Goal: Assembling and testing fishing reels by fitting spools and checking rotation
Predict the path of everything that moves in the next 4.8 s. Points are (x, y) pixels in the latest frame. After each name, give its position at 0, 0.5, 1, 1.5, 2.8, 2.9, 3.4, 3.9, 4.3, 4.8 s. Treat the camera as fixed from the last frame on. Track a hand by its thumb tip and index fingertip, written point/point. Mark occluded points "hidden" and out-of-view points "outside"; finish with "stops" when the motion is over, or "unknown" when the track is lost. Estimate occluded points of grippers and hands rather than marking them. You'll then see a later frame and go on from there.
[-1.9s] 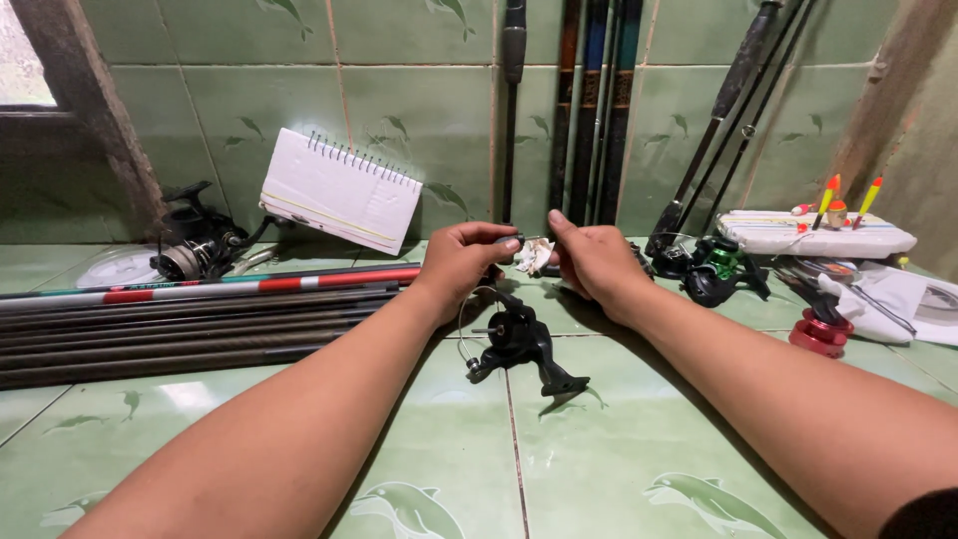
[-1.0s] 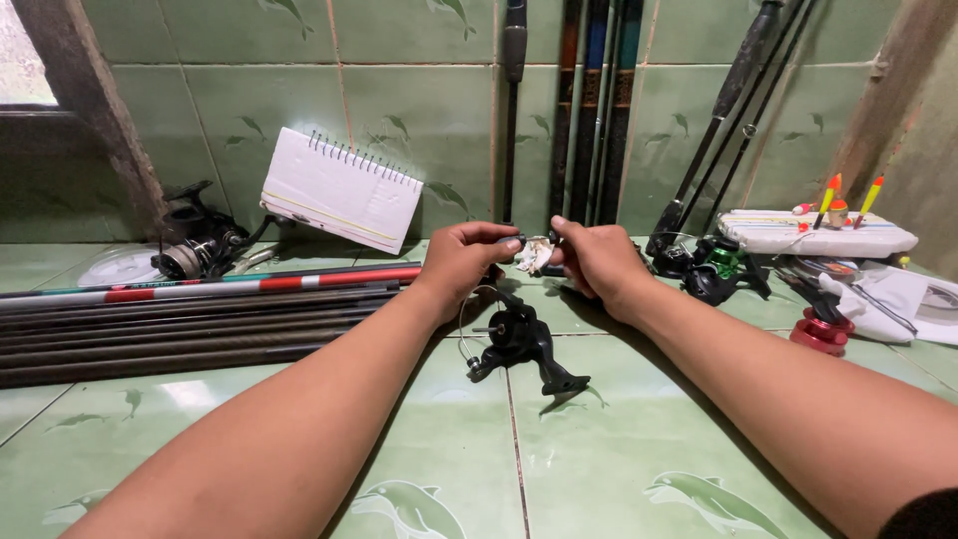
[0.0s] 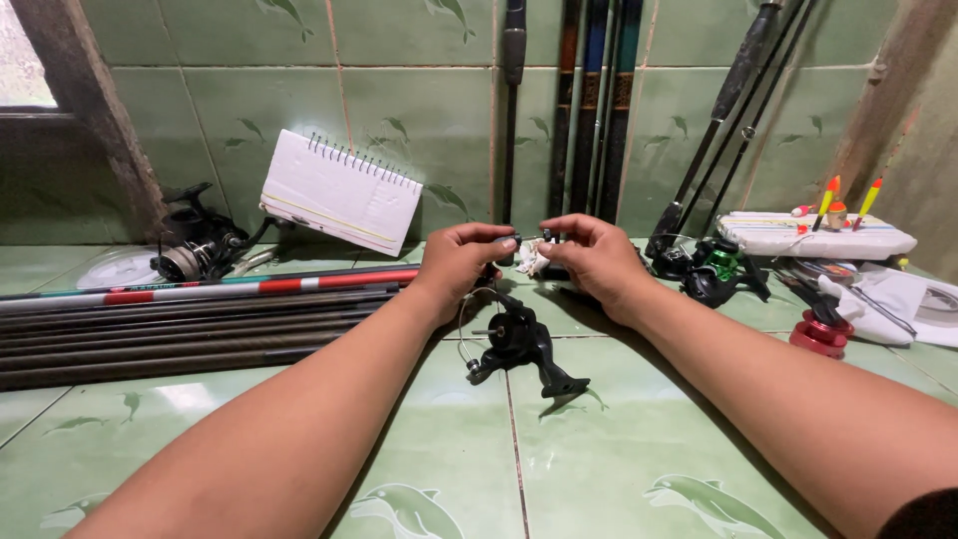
right hand: (538, 248)/(542, 223) (555, 219)/(559, 248) (556, 217)/(561, 260) (549, 250)/(551, 247) (542, 239)/(543, 245) (543, 232)/(542, 255) (544, 251)/(545, 236) (541, 224)/(549, 256) (534, 246)/(544, 248) (537, 234)/(547, 228)

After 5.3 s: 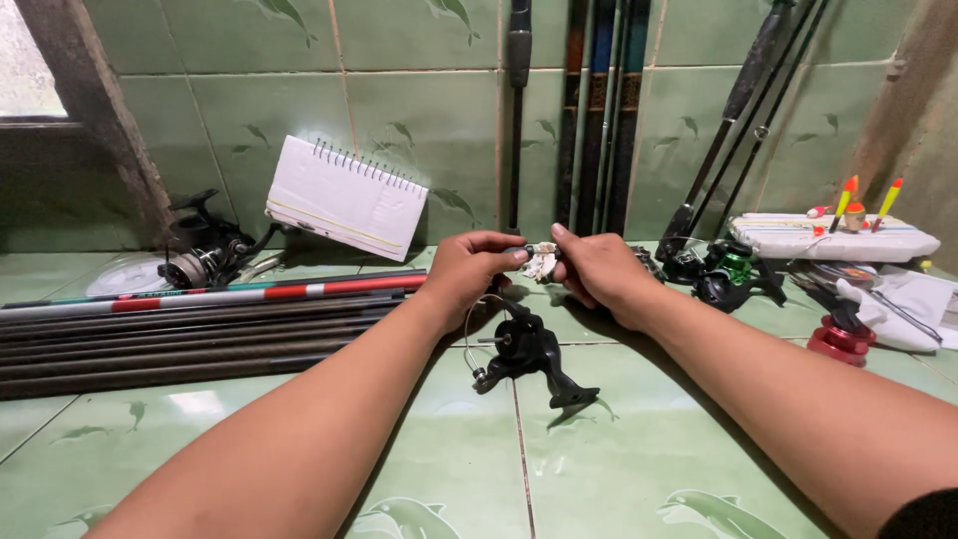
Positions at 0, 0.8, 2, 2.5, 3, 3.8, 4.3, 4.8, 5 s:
left hand: (527, 257)/(521, 238) (521, 252)/(519, 246) (520, 256)/(529, 252) (522, 230)/(524, 245) (520, 240)/(521, 239) (519, 251)/(523, 245) stops
right hand: (557, 229)/(558, 273) (570, 223)/(560, 258) (557, 226)/(555, 267) (548, 237)/(548, 261) (547, 256)/(543, 234) (544, 253)/(546, 248) (552, 230)/(551, 249) (552, 220)/(553, 265) (539, 252)/(546, 245)

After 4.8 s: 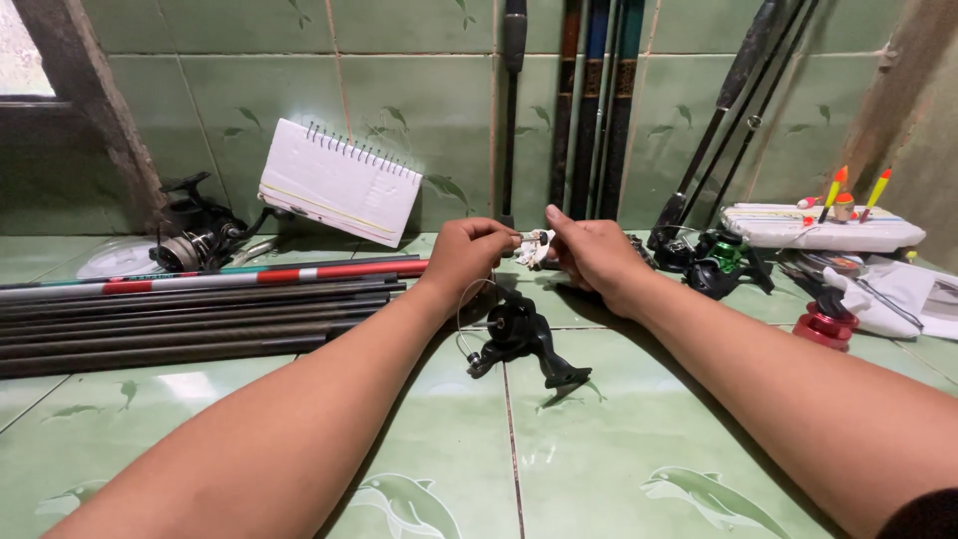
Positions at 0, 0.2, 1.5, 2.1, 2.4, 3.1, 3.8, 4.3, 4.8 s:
right hand: (549, 210)/(550, 255) (536, 241)/(543, 234) (537, 230)/(542, 233) (531, 243)/(537, 236) (536, 235)/(541, 250) (535, 234)/(541, 262) (539, 228)/(540, 257) (533, 236)/(536, 256) (530, 242)/(537, 256)

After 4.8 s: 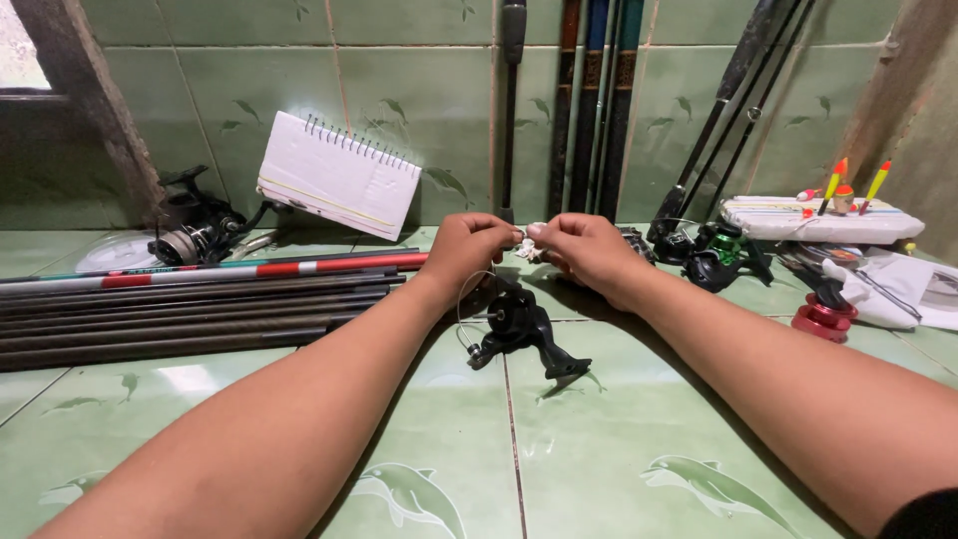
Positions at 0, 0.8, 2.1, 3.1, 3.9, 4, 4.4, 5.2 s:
black reel crank handle with screw cap: (518, 235) (515, 235) (516, 233) (518, 234) (518, 234) (517, 234) (518, 233) (502, 221)
left hand: (518, 233)/(521, 229) (516, 232)/(518, 228) (516, 231)/(518, 227) (521, 236)/(525, 230) (517, 234)/(520, 229) (518, 234)/(521, 230) (517, 232)/(522, 229) (492, 201)/(496, 198)
right hand: (530, 233)/(538, 247) (542, 219)/(541, 245) (538, 233)/(541, 239) (538, 220)/(545, 257) (536, 251)/(540, 227) (531, 244)/(534, 235) (533, 236)/(535, 225) (541, 230)/(538, 232)

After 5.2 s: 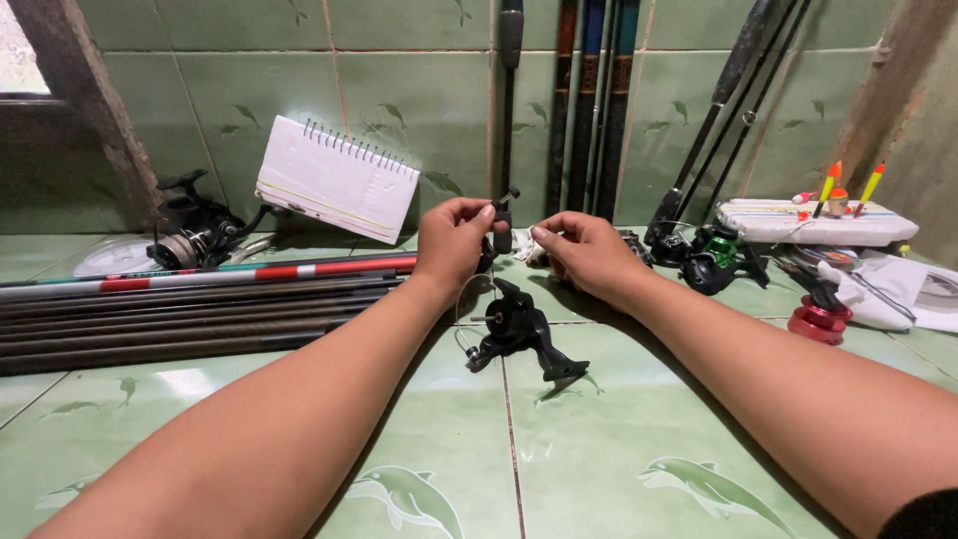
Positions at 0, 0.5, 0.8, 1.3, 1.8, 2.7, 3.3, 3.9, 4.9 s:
black reel crank handle with screw cap: (498, 225) (503, 230) (505, 225) (506, 224) (513, 224) (524, 237) (531, 219) stops
left hand: (488, 206)/(492, 202) (494, 211)/(483, 186) (498, 207)/(486, 199) (481, 197)/(479, 214) (488, 209)/(486, 215) (502, 208)/(494, 227) (517, 212)/(513, 212) (513, 205)/(511, 218) (524, 226)/(520, 215)
right hand: (537, 234)/(534, 236) (527, 245)/(525, 250) (542, 234)/(539, 238) (533, 250)/(539, 234) (538, 260)/(551, 246) (523, 265)/(567, 254) (540, 231)/(555, 254) (543, 222)/(571, 246) (533, 223)/(547, 244)

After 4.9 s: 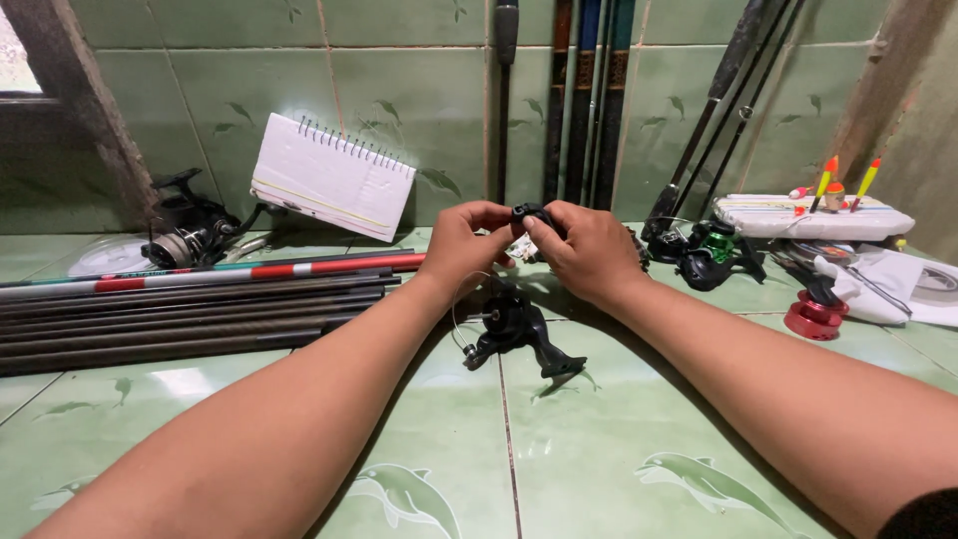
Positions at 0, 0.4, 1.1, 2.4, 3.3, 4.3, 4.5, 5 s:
left hand: (522, 222)/(518, 211) (495, 214)/(493, 220) (489, 200)/(500, 217) (500, 197)/(511, 221) (521, 207)/(518, 213) (436, 149)/(482, 165) (464, 159)/(490, 181) (504, 185)/(507, 209)
right hand: (531, 219)/(546, 239) (535, 216)/(539, 219) (557, 216)/(555, 214) (560, 215)/(555, 205) (556, 224)/(553, 215) (546, 226)/(540, 215) (545, 226)/(538, 216) (554, 223)/(551, 218)

